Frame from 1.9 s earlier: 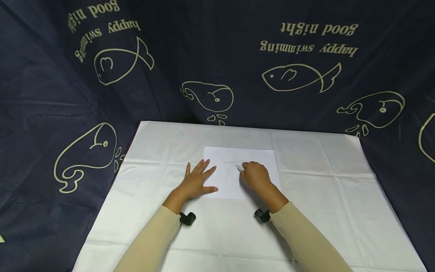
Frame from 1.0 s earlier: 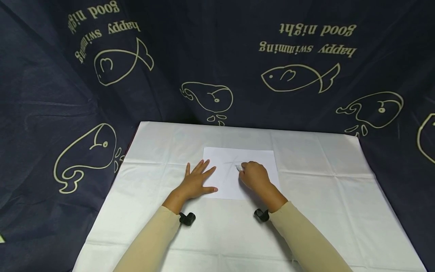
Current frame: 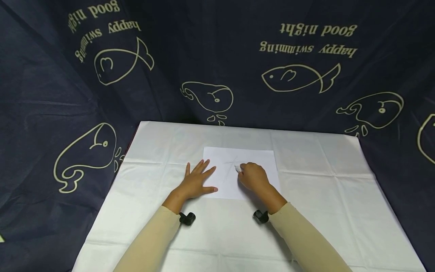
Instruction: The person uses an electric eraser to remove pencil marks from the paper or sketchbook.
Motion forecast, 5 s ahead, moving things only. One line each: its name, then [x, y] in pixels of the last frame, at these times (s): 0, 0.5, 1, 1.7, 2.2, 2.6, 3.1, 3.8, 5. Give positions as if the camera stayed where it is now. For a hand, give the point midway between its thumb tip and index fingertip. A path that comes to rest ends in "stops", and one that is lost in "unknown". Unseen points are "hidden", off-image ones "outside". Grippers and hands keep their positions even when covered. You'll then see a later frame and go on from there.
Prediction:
white electric eraser: [239, 168] [238, 170] [239, 168] [238, 167] [238, 168] [238, 167] [239, 166] [238, 174] [231, 186]
right hand: [245, 172] [244, 172] [245, 171] [244, 168] [244, 170] [244, 168] [244, 168] [243, 174] [235, 187]

